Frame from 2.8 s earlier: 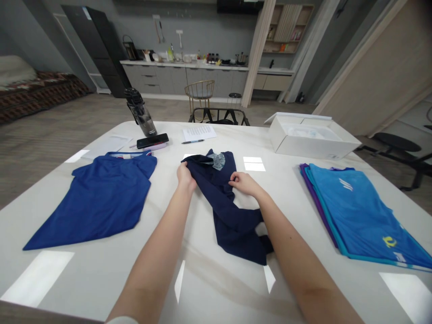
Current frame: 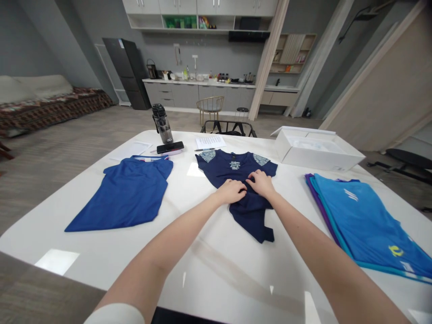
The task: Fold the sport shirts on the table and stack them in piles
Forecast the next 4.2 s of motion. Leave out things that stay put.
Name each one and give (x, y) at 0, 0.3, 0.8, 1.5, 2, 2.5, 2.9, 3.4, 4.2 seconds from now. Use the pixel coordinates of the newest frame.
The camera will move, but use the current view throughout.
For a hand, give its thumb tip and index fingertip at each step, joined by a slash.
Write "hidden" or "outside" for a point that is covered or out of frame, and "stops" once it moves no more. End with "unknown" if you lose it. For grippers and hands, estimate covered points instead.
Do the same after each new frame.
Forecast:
navy sport shirt with patterned shoulders: (240, 184) (240, 185) (237, 199) (239, 208) (238, 216) (236, 220) (238, 219) (240, 213) (240, 216)
left hand: (245, 192)/(246, 190) (246, 203)/(250, 204) (222, 219)/(225, 225) (215, 253)/(205, 251) (212, 265)/(210, 248) (208, 273)/(212, 253) (216, 267)/(215, 255) (230, 225)/(233, 219) (249, 162)/(249, 160)
right hand: (247, 180)/(248, 179) (256, 204)/(257, 205) (236, 258)/(237, 249) (274, 249)/(277, 244) (268, 273)/(268, 262) (275, 282)/(275, 269) (289, 277)/(289, 274) (265, 221)/(266, 220) (275, 169)/(280, 169)

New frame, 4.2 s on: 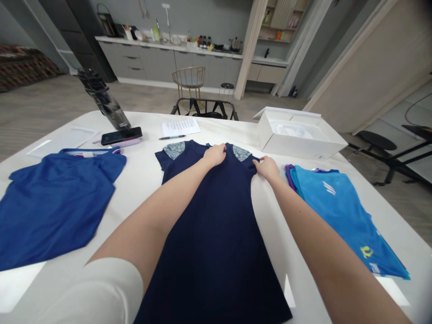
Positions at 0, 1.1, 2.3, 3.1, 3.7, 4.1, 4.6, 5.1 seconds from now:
navy sport shirt with patterned shoulders: (213, 216) (201, 215) (196, 215) (195, 220) (190, 221) (187, 223) stops
right hand: (254, 160)/(260, 159) (203, 147)/(207, 151) (214, 198)/(217, 191) (229, 245)/(233, 243) (224, 251)/(228, 252) (222, 278)/(226, 268) (226, 291)/(230, 295) (224, 312)/(234, 312)

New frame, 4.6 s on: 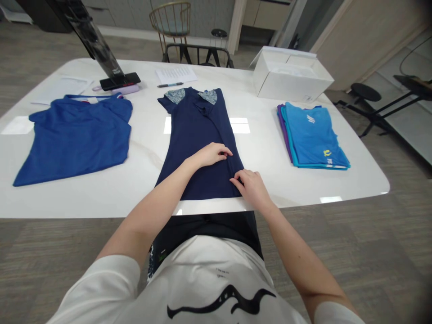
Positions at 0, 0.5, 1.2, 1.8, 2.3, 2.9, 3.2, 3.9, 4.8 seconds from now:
navy sport shirt with patterned shoulders: (200, 141) (201, 141) (201, 141) (199, 143) (199, 149) (200, 150) (198, 151) (201, 148) (203, 147)
left hand: (225, 156)/(232, 155) (225, 167)/(226, 168) (214, 162)/(216, 162) (204, 164)/(207, 161) (169, 124)/(167, 122) (169, 104)/(161, 104) (169, 105)/(165, 108) (170, 100)/(172, 99) (181, 107)/(186, 103)
right hand: (232, 178)/(235, 181) (231, 187)/(238, 187) (222, 184)/(224, 188) (212, 186)/(214, 188) (189, 127)/(191, 130) (166, 94)/(168, 95) (165, 97)/(166, 98) (174, 91)/(176, 94) (179, 97)/(179, 93)

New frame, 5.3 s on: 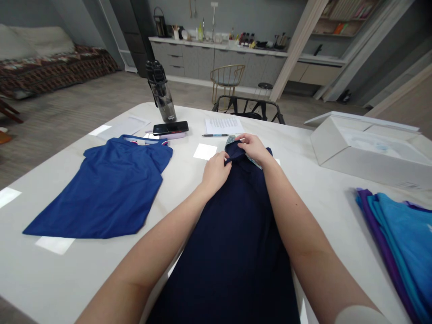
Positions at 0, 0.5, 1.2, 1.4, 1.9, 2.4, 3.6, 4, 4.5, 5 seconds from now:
navy sport shirt with patterned shoulders: (238, 223) (245, 222) (247, 231) (247, 234) (246, 233) (248, 242) (258, 257) (260, 253) (258, 254) (262, 263)
left hand: (229, 163)/(230, 160) (243, 173)/(252, 170) (249, 190)/(254, 177) (249, 191)/(255, 178) (243, 207)/(243, 194) (231, 240)/(222, 232) outside outside outside outside
right hand: (237, 147)/(232, 139) (252, 151)/(244, 143) (252, 159)/(249, 149) (255, 168)/(252, 161) (249, 185)/(246, 178) (238, 218)/(229, 211) (244, 259)/(238, 260) (240, 273)/(237, 266) (240, 304)/(235, 292) outside

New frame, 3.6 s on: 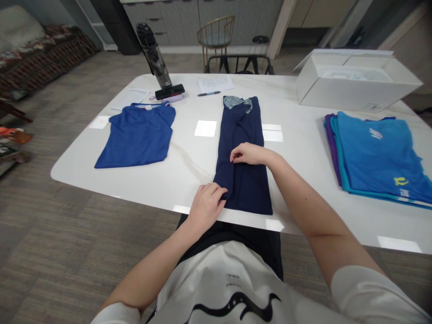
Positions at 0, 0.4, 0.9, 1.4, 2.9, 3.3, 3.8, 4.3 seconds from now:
navy sport shirt with patterned shoulders: (242, 153) (243, 152) (242, 152) (243, 152) (242, 131) (243, 129) (243, 124) (242, 119)
left hand: (222, 196)/(227, 192) (232, 203)/(240, 196) (233, 207)/(236, 202) (212, 193)/(229, 199) (232, 131)/(231, 132) (233, 120)/(232, 121) (233, 105)/(232, 107) (232, 88)/(232, 84)
right hand: (235, 161)/(232, 163) (233, 167)/(231, 167) (233, 181)/(231, 178) (243, 193)/(237, 189) (255, 131)/(263, 141) (259, 121)/(263, 128) (258, 107)/(261, 113) (257, 90)/(256, 94)

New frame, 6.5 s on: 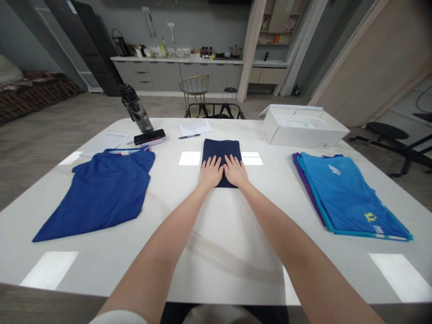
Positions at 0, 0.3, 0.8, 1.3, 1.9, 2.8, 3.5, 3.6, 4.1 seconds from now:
navy sport shirt with patterned shoulders: (222, 162) (222, 166) (222, 171) (224, 189) (225, 189) (231, 188) (396, 226) (411, 229) (411, 214)
left hand: (223, 167)/(221, 158) (222, 176)/(217, 165) (202, 196)/(208, 188) (199, 221)/(207, 219) (204, 167)/(200, 168) (221, 157)/(219, 156) (384, 171)/(367, 167) (399, 172)/(379, 169) (390, 167)/(377, 166)
right hand: (225, 165)/(226, 156) (225, 174)/(227, 164) (241, 197)/(235, 191) (252, 220)/(243, 219) (242, 169)/(244, 169) (254, 161)/(254, 161) outside outside outside

